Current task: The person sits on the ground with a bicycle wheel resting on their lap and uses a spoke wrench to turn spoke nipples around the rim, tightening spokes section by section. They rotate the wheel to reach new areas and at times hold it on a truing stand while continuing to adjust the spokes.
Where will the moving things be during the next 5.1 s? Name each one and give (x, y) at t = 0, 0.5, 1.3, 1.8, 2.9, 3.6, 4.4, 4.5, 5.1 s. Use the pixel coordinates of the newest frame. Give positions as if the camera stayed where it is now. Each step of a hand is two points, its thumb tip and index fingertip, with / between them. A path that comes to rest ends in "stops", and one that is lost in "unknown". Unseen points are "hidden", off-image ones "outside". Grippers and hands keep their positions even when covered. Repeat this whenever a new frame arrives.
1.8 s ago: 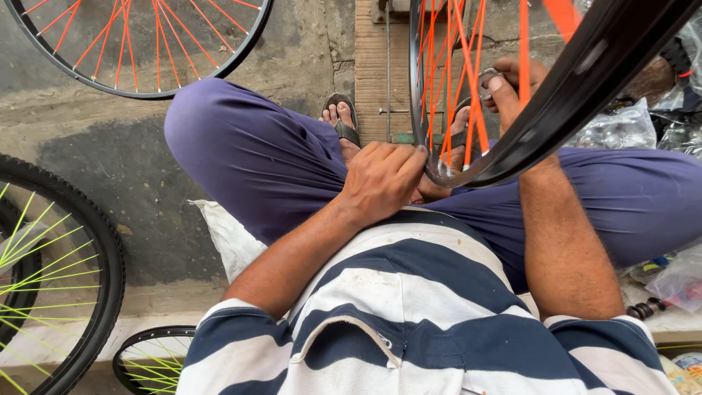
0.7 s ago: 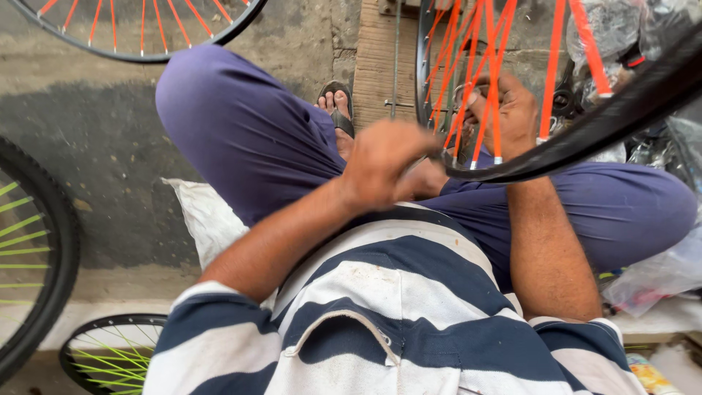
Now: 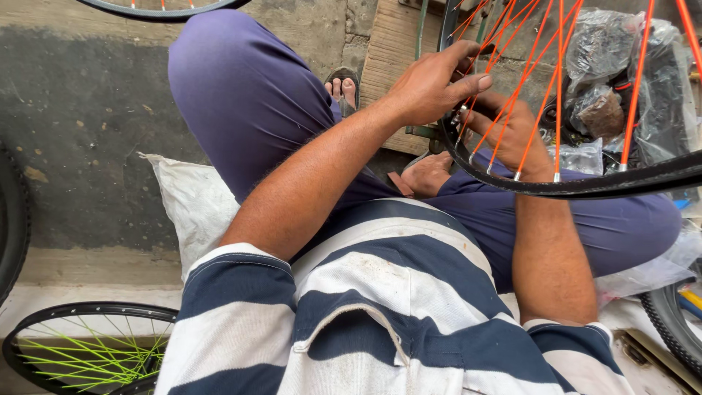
black bicycle wheel with orange spokes: (554, 88) (562, 70) (558, 89) (551, 85) (561, 88) (564, 80) (559, 90) stops
round metal spoke wrench: (463, 115) (474, 134) (481, 147) (503, 109) (473, 126) (471, 118) (469, 115) stops
left hand: (487, 82)/(478, 49) (508, 92)/(487, 57) (512, 94)/(492, 79) (499, 71)/(486, 55) (507, 83)/(481, 31) (506, 88)/(482, 31) (497, 90)/(478, 29) (495, 87)/(476, 27) (469, 76)/(468, 62)
right hand: (461, 113)/(460, 99) (472, 130)/(472, 100) (502, 150)/(476, 126) (498, 115)/(494, 90) (472, 131)/(473, 113) (454, 123)/(475, 114) (444, 135)/(467, 116) (441, 130)/(466, 110) (468, 119)/(468, 98)

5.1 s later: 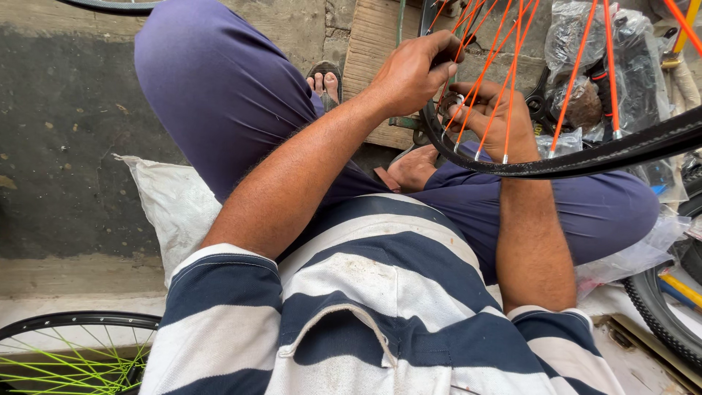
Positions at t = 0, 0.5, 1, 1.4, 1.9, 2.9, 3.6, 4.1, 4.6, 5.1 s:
black bicycle wheel with orange spokes: (543, 77) (539, 81) (535, 89) (540, 76) outside outside (480, 41) (496, 65) (490, 73) (491, 77)
round metal spoke wrench: (453, 105) (445, 102) (449, 110) (454, 118) (461, 129) (441, 124) hidden hidden (471, 106) (448, 120)
left hand: (454, 67)/(453, 53) (454, 71)/(455, 54) (451, 127)/(455, 108) (451, 100)/(434, 71) (460, 132)/(475, 126) (437, 121)/(453, 108) (502, 68)/(503, 42) (424, 157)/(427, 136) (424, 162)/(427, 142) (425, 161)/(428, 143)
right hand: (455, 111)/(454, 90) (438, 114)/(453, 96) (472, 108)/(485, 95) (455, 112)/(462, 101) (486, 165)/(492, 149) (472, 167)/(477, 142) (417, 94)/(422, 67) (479, 73)/(483, 55) (471, 90)/(468, 76) (445, 102)/(437, 106)

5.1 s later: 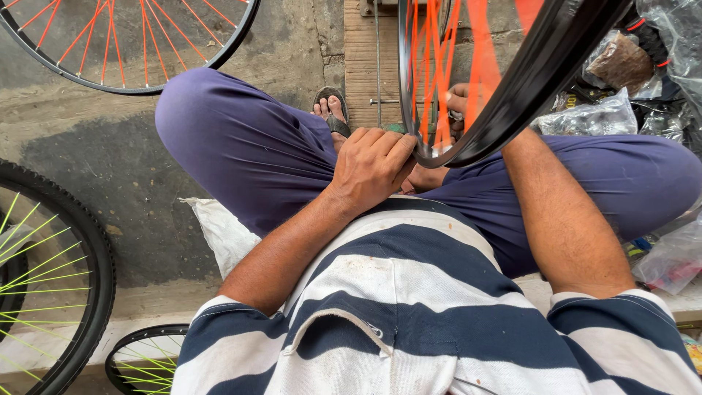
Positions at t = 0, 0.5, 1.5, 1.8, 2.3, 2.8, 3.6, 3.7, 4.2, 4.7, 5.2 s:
black bicycle wheel with orange spokes: (488, 60) (488, 60) (506, 49) (508, 41) (521, 48) (515, 42) (521, 45) (521, 47) (521, 44) (531, 14) (539, 27)
round metal spoke wrench: (454, 112) (453, 112) (462, 78) (447, 92) (440, 99) (433, 89) (432, 101) (444, 84) (437, 99) (443, 101) (446, 88)
left hand: (415, 158)/(412, 141) (418, 160)/(412, 140) (414, 155)/(416, 130) (437, 36)/outside (453, 51)/(439, 27) (455, 50)/(440, 23) (438, 35)/(441, 38) (440, 50)/(439, 36) (439, 59)/(441, 48) (445, 108)/(438, 80) (451, 66)/(424, 2)
right hand: (445, 96)/(441, 102) (446, 86)/(446, 97) (461, 72)/(457, 62) (446, 86)/(444, 73) (440, 99)/(441, 84) (415, 92)/(426, 63) (446, 103)/(438, 81) (448, 90)/(444, 68) (437, 109)/(436, 83) (453, 94)/(451, 82) (452, 86)/(447, 71)

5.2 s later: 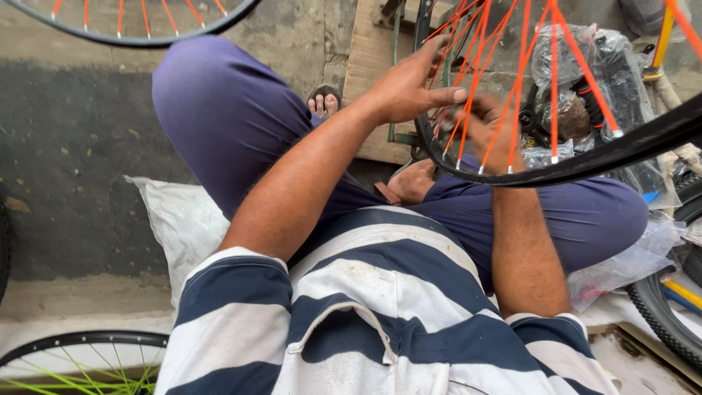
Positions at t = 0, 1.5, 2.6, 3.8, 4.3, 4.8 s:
black bicycle wheel with orange spokes: (543, 82) (535, 90) (522, 106) (554, 19) outside outside
round metal spoke wrench: (450, 116) (454, 141) (435, 120) (456, 144) (418, 111) (409, 101)
left hand: (463, 98)/(446, 32) (484, 110)/(461, 37) (448, 99)/(447, 87) (453, 149)/(467, 138) (425, 118)/(429, 98) (411, 111)/(404, 93)
right hand: (455, 116)/(452, 101) (451, 148)/(447, 125) (436, 132)/(443, 114) (486, 179)/(492, 163) (436, 128)/(432, 104) (408, 100)/(403, 85)

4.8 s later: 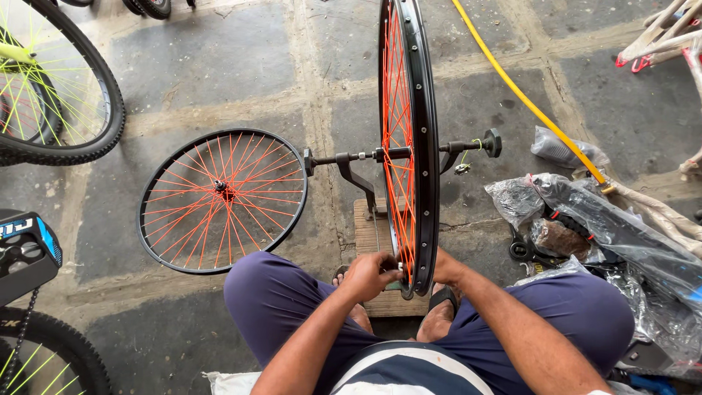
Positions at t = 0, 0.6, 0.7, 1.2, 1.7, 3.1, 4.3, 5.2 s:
black bicycle wheel with orange spokes: (406, 151) (413, 158) (423, 178) (450, 243) (467, 241) stops
round metal spoke wrench: (399, 268) hidden hidden hidden (440, 267) (424, 283) (432, 273) (422, 273)
left hand: (402, 274)/(395, 263) (426, 298)/(417, 273) (412, 315)/(413, 294) (411, 318)/(410, 297) (415, 314)/(411, 292) (426, 245)/(409, 219) (427, 237)/(418, 230) (429, 238)/(421, 232)
right hand: (404, 268)/(398, 258) (444, 237)/(446, 236) (453, 240)/(463, 240) (450, 244)/(455, 237) (439, 263)/(436, 250) (428, 286)/(419, 275) (435, 275)/(428, 266) (418, 277)/(417, 268)

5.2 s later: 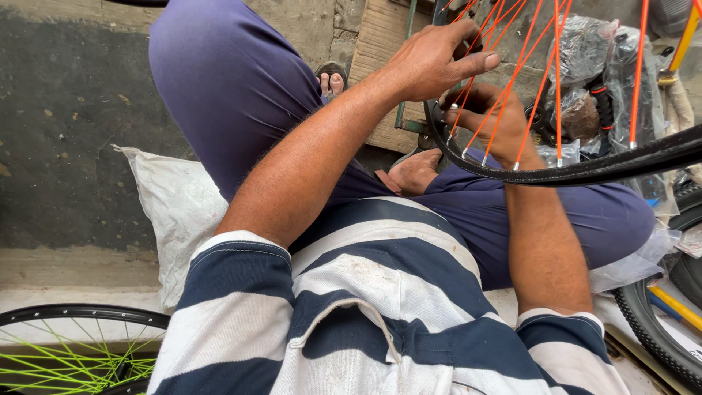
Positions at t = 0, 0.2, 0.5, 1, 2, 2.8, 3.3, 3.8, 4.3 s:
black bicycle wheel with orange spokes: (548, 82) (554, 77) (554, 80) (553, 78) (559, 75) (564, 81) (560, 82) (558, 77) outside
round metal spoke wrench: (452, 108) (455, 105) (482, 145) (451, 121) (452, 106) (485, 148) (449, 118) (449, 104) (437, 103)
left hand: (495, 63)/(474, 46) (499, 62)/(478, 45) (528, 69)/(500, 69) (498, 59)/(471, 60) (495, 69)/(472, 10) (526, 75)/(498, 21) (498, 54)/(477, 17) (460, 69)/(461, 58) (436, 121)/(440, 93)
right hand: (446, 112)/(446, 98) (435, 108)/(458, 89) (496, 151)/(478, 120) (450, 127)/(452, 101) (451, 117)/(460, 98) (493, 153)/(480, 123) (452, 129)/(449, 105) (450, 114)/(454, 94) (442, 109)/(443, 93)

